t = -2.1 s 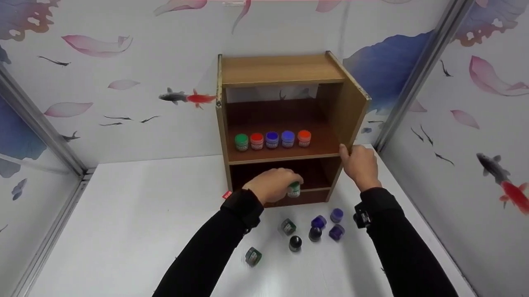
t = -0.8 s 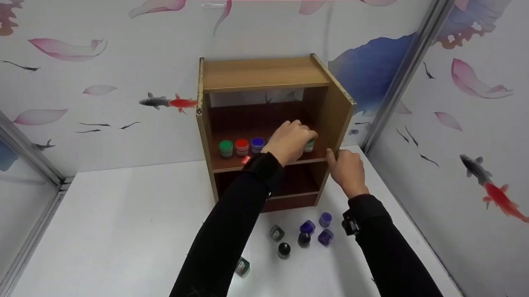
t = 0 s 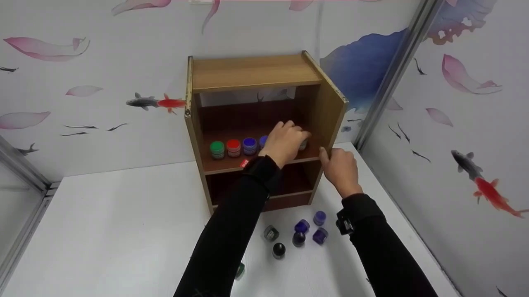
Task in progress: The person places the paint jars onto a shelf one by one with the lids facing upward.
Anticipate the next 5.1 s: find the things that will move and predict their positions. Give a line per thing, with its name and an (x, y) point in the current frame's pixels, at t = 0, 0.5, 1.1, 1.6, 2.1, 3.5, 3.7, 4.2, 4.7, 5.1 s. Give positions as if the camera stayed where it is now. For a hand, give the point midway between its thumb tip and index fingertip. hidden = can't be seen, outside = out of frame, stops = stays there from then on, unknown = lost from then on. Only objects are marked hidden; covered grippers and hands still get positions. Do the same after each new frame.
left hand: (307, 141) (305, 140) (299, 143) (288, 171) (276, 201) (225, 233) (225, 236) (228, 239) stops

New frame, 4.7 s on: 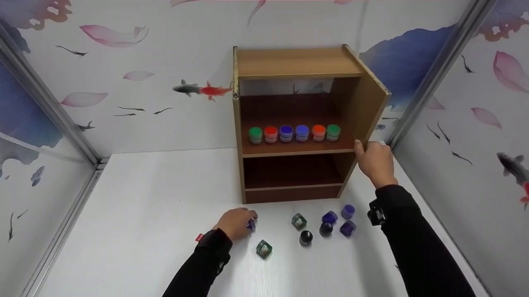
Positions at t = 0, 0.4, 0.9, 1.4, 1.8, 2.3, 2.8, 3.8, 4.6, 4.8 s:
dark blue paint jar: (250, 224) (253, 224) (252, 224) (254, 225) (255, 222) (259, 218) (266, 214) (299, 196) (327, 172) (332, 167)
left hand: (258, 224) (258, 225) (257, 227) (262, 227) (263, 223) (268, 219) (276, 213) (306, 196) (334, 172) (338, 167)

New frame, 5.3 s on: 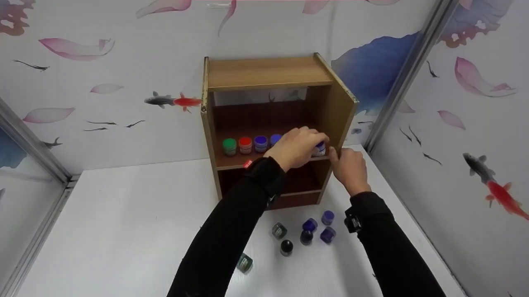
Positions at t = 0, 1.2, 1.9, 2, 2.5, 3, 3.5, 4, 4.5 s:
left hand: (325, 148) (328, 137) (301, 141) (296, 143) (271, 166) (222, 179) (222, 173) (221, 170) (221, 169)
right hand: (337, 157) (338, 157) (337, 158) (338, 158) (338, 158) (338, 175) (316, 203) (279, 231) (252, 250)

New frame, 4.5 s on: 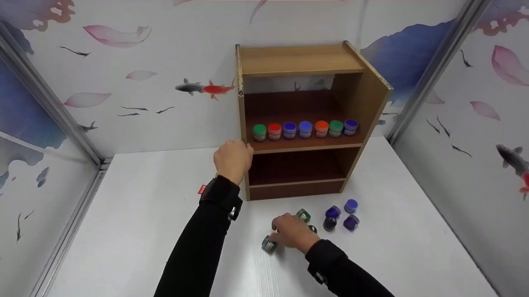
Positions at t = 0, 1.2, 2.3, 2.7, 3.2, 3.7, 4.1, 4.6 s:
dark green paint jar: (269, 244) (267, 241) (272, 219) (274, 204) (271, 191) (264, 175) (259, 173) (258, 173)
right hand: (277, 233) (269, 243) (273, 218) (275, 202) (273, 189) (266, 175) (261, 173) (260, 172)

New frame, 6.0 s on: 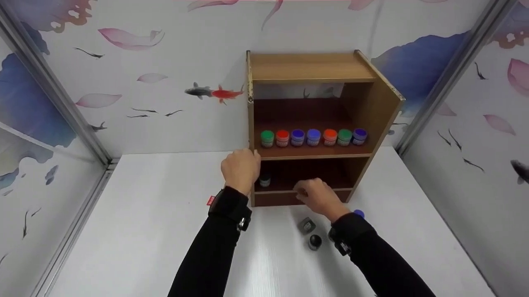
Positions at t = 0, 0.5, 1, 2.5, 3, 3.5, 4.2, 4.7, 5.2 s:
dark olive green paint jar: (307, 225) (307, 225) (306, 225) (305, 221) (306, 222) (305, 219) (302, 213) (300, 208) (297, 196)
right hand: (299, 195) (310, 212) (307, 221) (307, 222) (308, 223) (305, 220) (302, 213) (301, 208) (298, 195)

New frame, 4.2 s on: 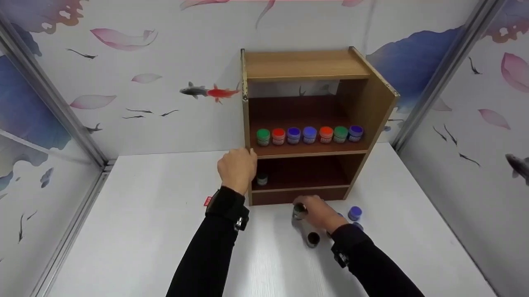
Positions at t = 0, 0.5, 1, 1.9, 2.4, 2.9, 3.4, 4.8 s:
dark olive green paint jar: (299, 211) (298, 206) (294, 194) (285, 181) (278, 178) stops
right hand: (300, 210) (298, 206) (295, 193) (285, 181) (281, 177) (278, 175) (277, 174) (309, 229)

